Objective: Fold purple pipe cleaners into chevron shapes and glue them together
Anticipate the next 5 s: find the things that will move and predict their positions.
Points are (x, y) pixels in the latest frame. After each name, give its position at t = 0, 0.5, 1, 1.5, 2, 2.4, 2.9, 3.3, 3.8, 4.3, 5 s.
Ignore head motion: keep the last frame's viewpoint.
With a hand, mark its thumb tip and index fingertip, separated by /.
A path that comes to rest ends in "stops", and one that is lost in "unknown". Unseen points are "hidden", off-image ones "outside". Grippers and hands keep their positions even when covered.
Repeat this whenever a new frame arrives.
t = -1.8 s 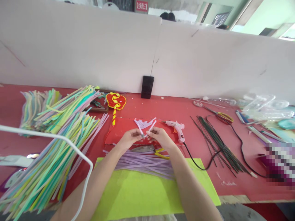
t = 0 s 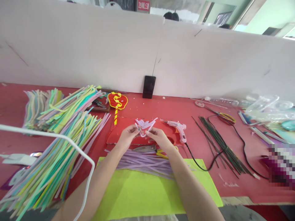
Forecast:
left hand: (141, 129)/(140, 128) (139, 126)/(139, 130) (138, 126)/(139, 128) (139, 127)/(139, 127) (139, 129)/(140, 129) (139, 129)/(140, 129) (140, 129)/(139, 128) (144, 134)/(145, 130) (143, 133)/(143, 131) (143, 133)/(143, 132) (146, 140)/(146, 139)

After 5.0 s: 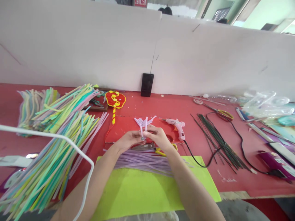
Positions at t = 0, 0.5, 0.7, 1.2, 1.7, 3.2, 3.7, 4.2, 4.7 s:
left hand: (145, 139)/(144, 138) (144, 139)/(144, 142) (143, 138)/(142, 142) (144, 136)/(144, 136) (145, 137)/(143, 137) (137, 126)/(133, 126) (137, 129)/(136, 129) (139, 131)/(143, 129) (143, 137)/(148, 134)
right hand: (144, 133)/(142, 133) (142, 134)/(144, 137) (142, 134)/(144, 137) (143, 130)/(146, 135) (145, 127)/(146, 131) (149, 125)/(150, 129) (148, 124)/(150, 129) (148, 126)/(149, 129) (169, 116)/(167, 123)

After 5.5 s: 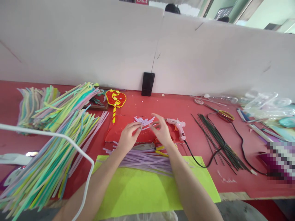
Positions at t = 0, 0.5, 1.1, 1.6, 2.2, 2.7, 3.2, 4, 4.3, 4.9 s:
left hand: (140, 128)/(144, 127) (137, 124)/(145, 128) (138, 125)/(136, 129) (133, 124)/(133, 126) (138, 132)/(139, 129) (137, 131)/(138, 129) (137, 130)/(138, 128) (136, 133)/(137, 131) (138, 133)/(139, 132) (132, 128)/(132, 127)
right hand: (151, 125)/(152, 115) (144, 128)/(144, 131) (155, 121)/(153, 126) (150, 130)/(142, 122) (149, 129)/(142, 122) (149, 129)/(141, 125) (146, 128)/(143, 126) (150, 132)/(142, 130) (150, 132)/(142, 130) (152, 128)/(144, 125)

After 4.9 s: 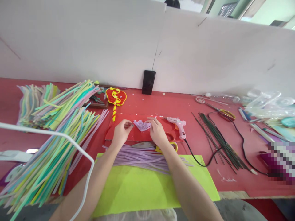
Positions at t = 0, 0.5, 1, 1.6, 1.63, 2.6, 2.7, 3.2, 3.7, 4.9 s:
left hand: (132, 127)/(132, 125) (135, 129)/(134, 124) (139, 135)/(137, 124) (147, 146)/(143, 132) (147, 146)/(143, 133) (138, 134)/(140, 126) (136, 131)/(140, 126) (140, 127)/(142, 127) (139, 130)/(141, 131) (139, 130)/(141, 132)
right hand: (152, 127)/(144, 124) (143, 129)/(142, 123) (144, 129)/(142, 123) (145, 127)/(141, 123) (145, 127)/(141, 123) (147, 126)/(143, 122) (149, 126)/(144, 123) (151, 126)/(147, 127) (146, 129)/(142, 130) (146, 129)/(142, 131)

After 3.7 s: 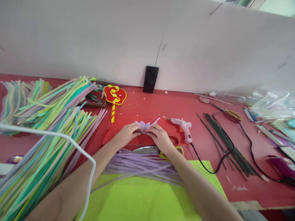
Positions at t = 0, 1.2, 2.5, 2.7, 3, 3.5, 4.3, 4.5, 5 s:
left hand: (141, 133)/(142, 133) (141, 132)/(143, 135) (141, 132)/(143, 132) (139, 128)/(141, 126) (127, 118)/(128, 115) (127, 118)/(128, 116) (151, 145)/(146, 131) stops
right hand: (149, 132)/(144, 133) (149, 132)/(144, 134) (149, 131)/(143, 127) (149, 131)/(144, 127) (148, 131)/(144, 124) (155, 128)/(148, 124) (159, 137)/(151, 125) (158, 137)/(150, 126) (157, 138)/(150, 126)

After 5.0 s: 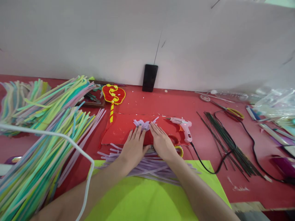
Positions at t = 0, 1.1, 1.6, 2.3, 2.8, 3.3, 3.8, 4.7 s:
left hand: (148, 144)/(144, 131) (140, 131)/(144, 129) (141, 131)/(144, 121) (144, 133)/(145, 122) (143, 135)/(145, 124) (143, 135)/(144, 125) (142, 137)/(143, 126) (137, 126)/(140, 120)
right hand: (156, 138)/(149, 125) (163, 133)/(155, 120) (190, 128)/(190, 129) (183, 128)/(186, 130) stops

